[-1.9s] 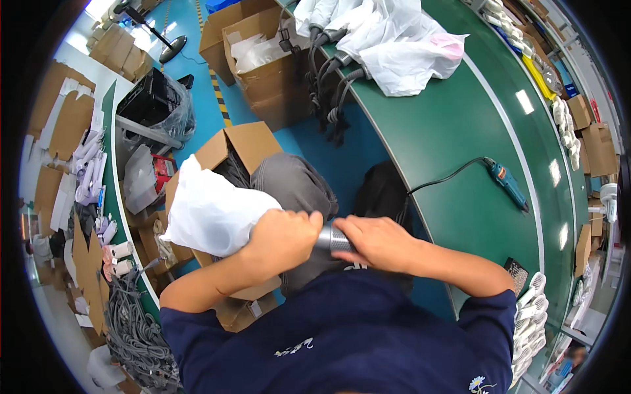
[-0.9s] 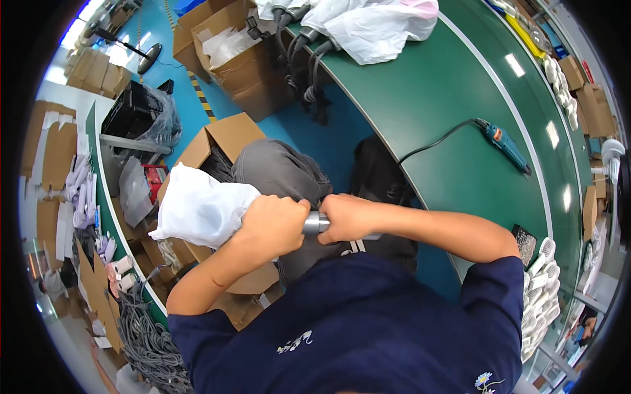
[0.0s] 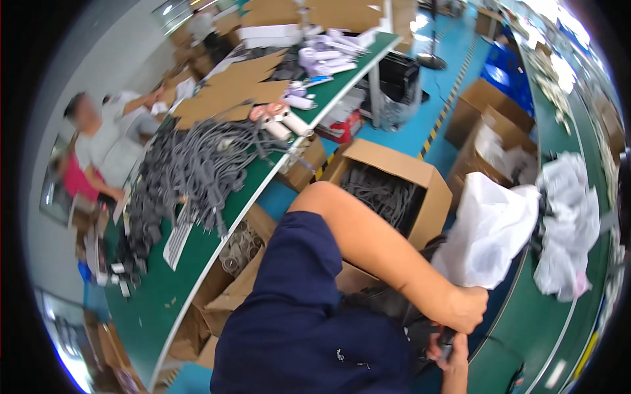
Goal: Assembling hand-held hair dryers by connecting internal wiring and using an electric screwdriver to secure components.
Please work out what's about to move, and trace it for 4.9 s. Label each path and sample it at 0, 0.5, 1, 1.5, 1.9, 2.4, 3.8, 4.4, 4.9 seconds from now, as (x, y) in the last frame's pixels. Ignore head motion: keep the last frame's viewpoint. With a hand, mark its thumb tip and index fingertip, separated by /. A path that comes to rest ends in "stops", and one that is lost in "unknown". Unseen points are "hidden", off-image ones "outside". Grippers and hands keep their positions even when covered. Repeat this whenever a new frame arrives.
hair dryer in white bag with gray cord: (481, 241) (514, 198) (214, 268) (155, 266) hidden hidden hidden hidden hidden
pink hair dryer in white bag: (562, 273) (562, 273) (562, 273) (562, 273) (562, 273) (565, 263) (526, 277) (530, 240) (522, 251)
gray ribbed handle end cap: hidden hidden hidden hidden hidden hidden (437, 319) (433, 344) hidden
bundled gray power cord: (497, 245) (497, 245) (497, 245) (497, 245) (497, 245) (497, 245) hidden (417, 331) (418, 320)
left hand: (447, 325)/(448, 319) (430, 322)/(441, 278) (242, 281)/(250, 262) (163, 281)/(166, 279) (157, 293)/(143, 284) (162, 272)/(139, 276) (495, 273)/(501, 289) (483, 191)/(490, 206) (469, 236)/(473, 241)
right hand: (453, 334)/(437, 320) (525, 263)/(522, 245) (261, 331)/(273, 290) (321, 290)/(320, 274) (471, 236)/(473, 232) (546, 241)/(554, 247) (429, 310)/(424, 316) (432, 336)/(435, 320) (501, 385)/(523, 385)

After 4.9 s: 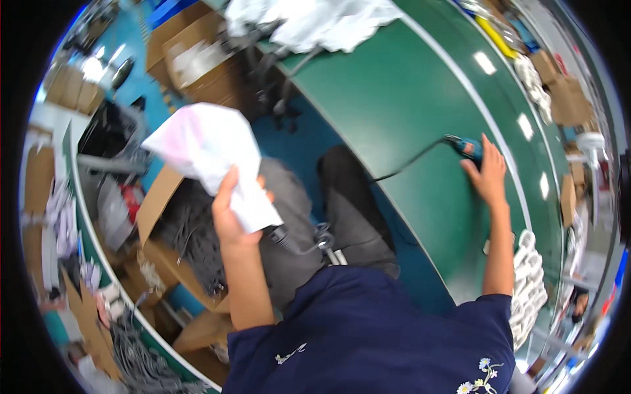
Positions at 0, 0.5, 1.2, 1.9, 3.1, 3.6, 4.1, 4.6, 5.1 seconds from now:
pink hair dryer in white bag: (217, 158) (205, 164) (192, 172) (184, 177) (191, 167) (200, 161) (203, 178) (199, 174) (192, 186)
teal electric screwdriver: (470, 150) (428, 236) (352, 285) (356, 286) (483, 110) (477, 154) stops
small black plastic cover: (277, 233) (283, 224) (283, 227) (284, 226) hidden hidden (302, 214) (304, 222) (391, 126)
bundled gray power cord: (323, 238) (314, 220) hidden hidden hidden hidden hidden hidden hidden
left hand: (228, 169)/(242, 160) (215, 168)/(239, 161) (225, 165)/(231, 158) (230, 163)/(233, 151) (236, 167)/(238, 157) (251, 159)/(257, 150) (251, 163)/(239, 153) (250, 161)/(235, 153) (242, 168)/(234, 157)
right hand: (467, 161)/(484, 138) (481, 258)/(429, 216) (344, 289)/(321, 261) (350, 300)/(309, 266) (497, 101)/(469, 101) (412, 163)/(422, 137) (299, 227)/(310, 205) (302, 233)/(312, 214) (385, 138)/(392, 119)

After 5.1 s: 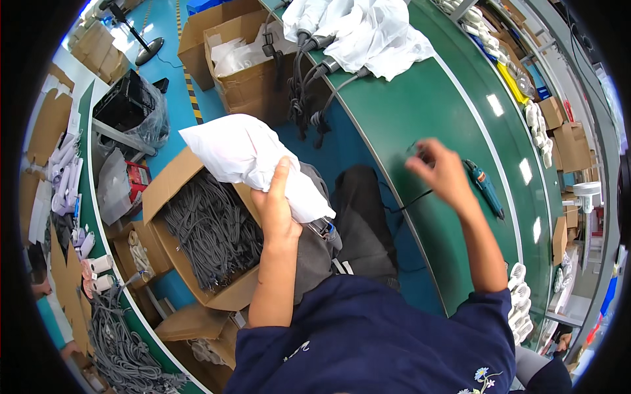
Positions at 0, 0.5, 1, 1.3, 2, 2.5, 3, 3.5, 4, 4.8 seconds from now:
pink hair dryer in white bag: (254, 163) (257, 165) (261, 166) (257, 165) (232, 213) (227, 239) (235, 230) (269, 168) (272, 175) (265, 168)
small black plastic cover: (418, 153) (428, 128) stops
bundled gray power cord: hidden hidden hidden hidden (346, 244) (348, 242) (337, 251) (359, 207) hidden hidden
left hand: (285, 162)/(275, 151) (286, 166)/(273, 152) (284, 163)/(274, 153) (284, 162)/(276, 153) (218, 211)/(216, 182) (213, 281)/(249, 251) (236, 288)/(273, 244) (282, 172)/(283, 167) (288, 171)/(290, 164) (277, 158)/(286, 154)
right hand: (412, 162)/(420, 146) (410, 155)/(426, 134) (344, 235)/(349, 220) (340, 238)/(336, 226) (330, 263)/(315, 269) (321, 260)/(310, 270) (319, 252)/(318, 258) (352, 238)/(338, 228) (354, 216)/(349, 211) (343, 209)/(343, 199)

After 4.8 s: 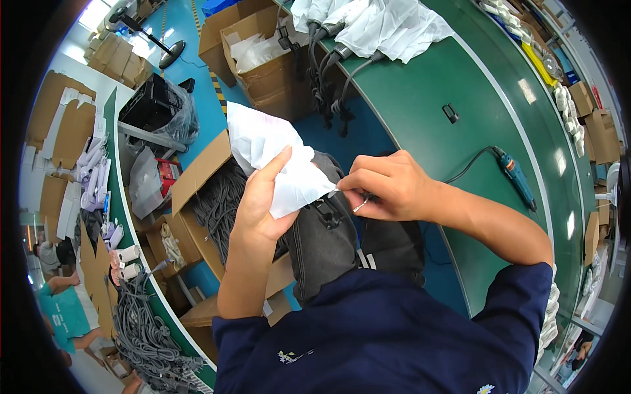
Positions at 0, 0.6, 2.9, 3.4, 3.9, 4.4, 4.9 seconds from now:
pink hair dryer in white bag: (274, 158) (277, 151) hidden hidden (445, 86) stops
gray ribbed handle end cap: hidden hidden hidden (304, 204) (308, 219) (371, 225) (398, 255)
bundled gray power cord: hidden hidden hidden (299, 310) outside (142, 280) (142, 293)
left hand: (287, 147)/(298, 143) (282, 140)/(293, 136) (329, 203)/(326, 151) (143, 337)/(162, 332) unknown
right hand: (356, 198)/(354, 187) (355, 179)/(352, 170) (355, 217)/(322, 174) (316, 226)/(276, 171) (309, 234)/(282, 180) (367, 243)/(363, 186) (393, 264)/(394, 224)

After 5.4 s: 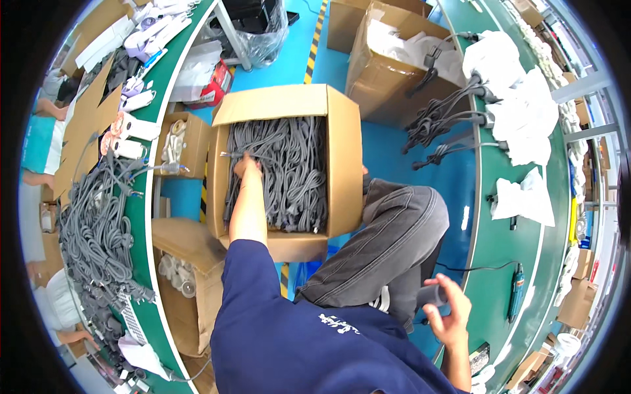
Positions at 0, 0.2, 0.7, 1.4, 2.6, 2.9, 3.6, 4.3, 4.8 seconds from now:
pink hair dryer in white bag: (523, 200) (523, 200) (523, 200) (523, 200) (523, 200) (514, 180) (534, 192) (414, 190) (403, 187)
gray ribbed handle end cap: (432, 295) (432, 297) (442, 274) (417, 249) hidden hidden (379, 292) stops
bundled gray power cord: (248, 163) (247, 158) (311, 176) (364, 265) hidden hidden (447, 295) (397, 290) (399, 283)
left hand: (248, 148)/(252, 157) (241, 149)/(248, 155) (301, 188)/(298, 180) (408, 277)/(411, 261) (504, 197)/(520, 176) (502, 172)/(514, 149) (523, 200)/(520, 195) (399, 174)/(416, 152) (381, 170)/(406, 177)
right hand: (421, 306)/(439, 275) (421, 308)/(439, 279) (448, 283)/(464, 255) (456, 269)/(463, 238) (493, 325)/(491, 308) (488, 311)/(486, 296) (478, 305)/(481, 300) (420, 266)/(424, 261) (426, 270)/(432, 265)

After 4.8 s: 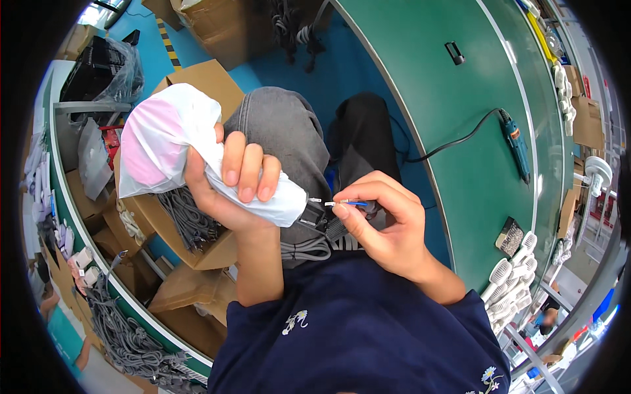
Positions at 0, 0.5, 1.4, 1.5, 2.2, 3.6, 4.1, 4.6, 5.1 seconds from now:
pink hair dryer in white bag: (202, 156) (209, 149) (219, 146) (221, 146) (220, 147) (220, 144) (228, 144) (226, 152) (226, 156)
left hand: (184, 152)/(211, 134) (192, 146)/(222, 127) (196, 136)/(228, 126) (196, 136)/(230, 127) (201, 135)/(235, 123) (209, 141)/(249, 147) (212, 142)/(250, 129) (207, 145)/(242, 116) (205, 150)/(236, 130)
right hand: (339, 208)/(342, 198) (344, 209)/(349, 198) (330, 203)/(339, 196) (329, 203)/(339, 196) (349, 208)/(354, 194) (361, 207)/(364, 197) (360, 215)/(365, 213) (349, 216)/(356, 207) (348, 210)/(354, 204)

